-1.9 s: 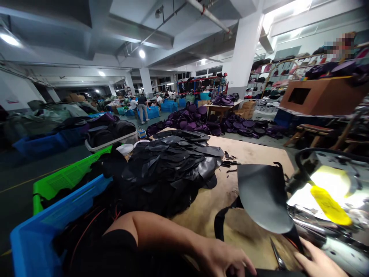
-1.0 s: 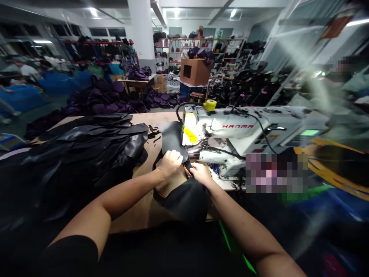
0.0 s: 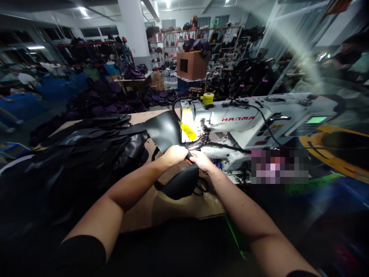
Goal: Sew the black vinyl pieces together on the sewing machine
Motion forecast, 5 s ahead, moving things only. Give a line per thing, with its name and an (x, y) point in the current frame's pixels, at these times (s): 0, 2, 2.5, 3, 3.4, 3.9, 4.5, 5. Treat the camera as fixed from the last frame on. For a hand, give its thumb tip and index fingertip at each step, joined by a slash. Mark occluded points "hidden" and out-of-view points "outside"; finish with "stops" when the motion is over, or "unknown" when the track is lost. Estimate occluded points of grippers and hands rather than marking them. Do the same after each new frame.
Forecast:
black vinyl piece with zipper strip: (176, 165) (178, 174) (168, 156) (168, 156) (179, 170) (162, 155) (165, 158) (165, 158)
left hand: (187, 155)/(184, 156) (185, 154)/(183, 155) (188, 153)/(187, 154) (184, 154)/(184, 152) (182, 155)/(180, 156) (199, 159)/(201, 158) (187, 161)/(186, 162) (188, 162)/(185, 164)

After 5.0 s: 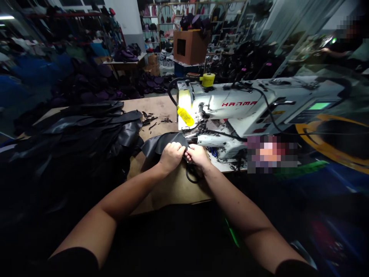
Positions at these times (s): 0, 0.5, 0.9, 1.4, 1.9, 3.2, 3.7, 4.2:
black vinyl piece with zipper strip: (160, 147) (162, 145) (160, 142) (160, 141) (157, 139) (156, 141) (152, 144) (147, 161)
black-handled scissors: (192, 172) (192, 172) (192, 172) (192, 172) (192, 172) (180, 151) (196, 164) (196, 164)
left hand: (184, 150)/(182, 153) (186, 152)/(186, 151) (182, 147)/(186, 144) (183, 146)/(181, 145) (180, 137)/(178, 138) (151, 131)/(150, 133) (139, 119)/(136, 121) (117, 136)/(108, 139)
right hand: (183, 148)/(186, 152) (185, 152)/(186, 155) (183, 146)/(183, 148) (184, 140)/(185, 148) (186, 140)/(186, 146) (175, 144)/(175, 146) (171, 154)/(172, 155) (175, 155)/(181, 158)

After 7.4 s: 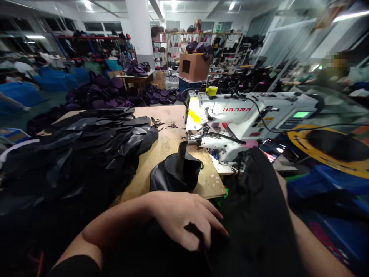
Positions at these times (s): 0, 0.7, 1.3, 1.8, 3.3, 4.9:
black vinyl piece with zipper strip: (175, 171) (175, 171) (175, 170) (181, 140) (176, 193) hidden
black vinyl panel: hidden (203, 200) (213, 196) (162, 184) (177, 168) (161, 154)
left hand: (202, 242)/(199, 230) (218, 186)/(224, 183) (184, 188)/(188, 182) (162, 145)/(163, 143) (175, 144)/(176, 149) (182, 137)/(179, 138)

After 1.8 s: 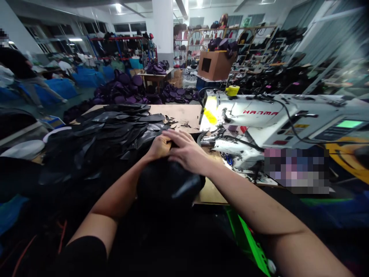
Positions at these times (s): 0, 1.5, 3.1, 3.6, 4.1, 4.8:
black vinyl piece with zipper strip: (193, 140) (183, 193) hidden hidden hidden hidden
black vinyl panel: (170, 181) (187, 167) (172, 152) (183, 150) (183, 144) (176, 141)
left hand: (174, 143)/(175, 141) (187, 143)/(187, 148) (194, 137)/(191, 138) (201, 132)/(199, 131) (200, 124)/(200, 124) (199, 160)/(195, 164)
right hand: (170, 157)/(171, 157) (196, 146)/(197, 147) (195, 147)/(197, 152) (204, 143)/(206, 148) (203, 140)/(206, 145) (204, 146)/(208, 152)

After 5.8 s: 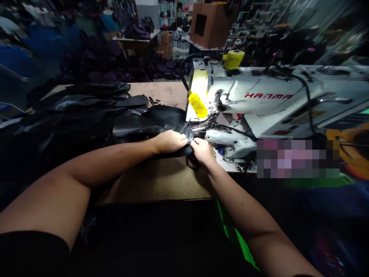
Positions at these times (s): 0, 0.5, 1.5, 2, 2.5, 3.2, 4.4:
black vinyl piece with zipper strip: hidden hidden hidden hidden hidden (152, 138) (143, 137)
black vinyl panel: (156, 125) (157, 123) (167, 125) (166, 127) (165, 127) (167, 116) (157, 125)
left hand: (182, 142)/(181, 144) (186, 136)/(184, 137) (188, 147)/(186, 149) (192, 145)/(190, 145) (191, 142)/(187, 144) (190, 138)/(188, 139) (186, 139)/(184, 142)
right hand: (191, 141)/(195, 148) (187, 134)/(190, 140) (186, 143)/(187, 147) (191, 143)/(189, 147) unknown

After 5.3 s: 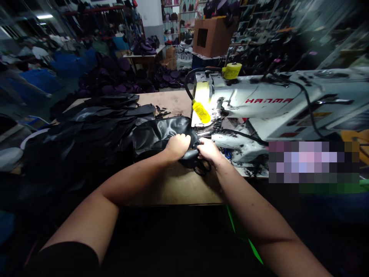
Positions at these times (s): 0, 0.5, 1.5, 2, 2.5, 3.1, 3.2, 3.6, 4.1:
black vinyl piece with zipper strip: hidden hidden (173, 180) (187, 180) (156, 127) (157, 126) (157, 125) (158, 122) (151, 122)
black vinyl panel: (161, 135) (161, 136) (170, 134) (174, 139) (174, 133) (177, 131) (177, 127) (176, 120) (173, 121)
left hand: (188, 144)/(185, 143) (184, 134)/(183, 137) (201, 145)/(198, 146) (195, 152)/(195, 149) unknown

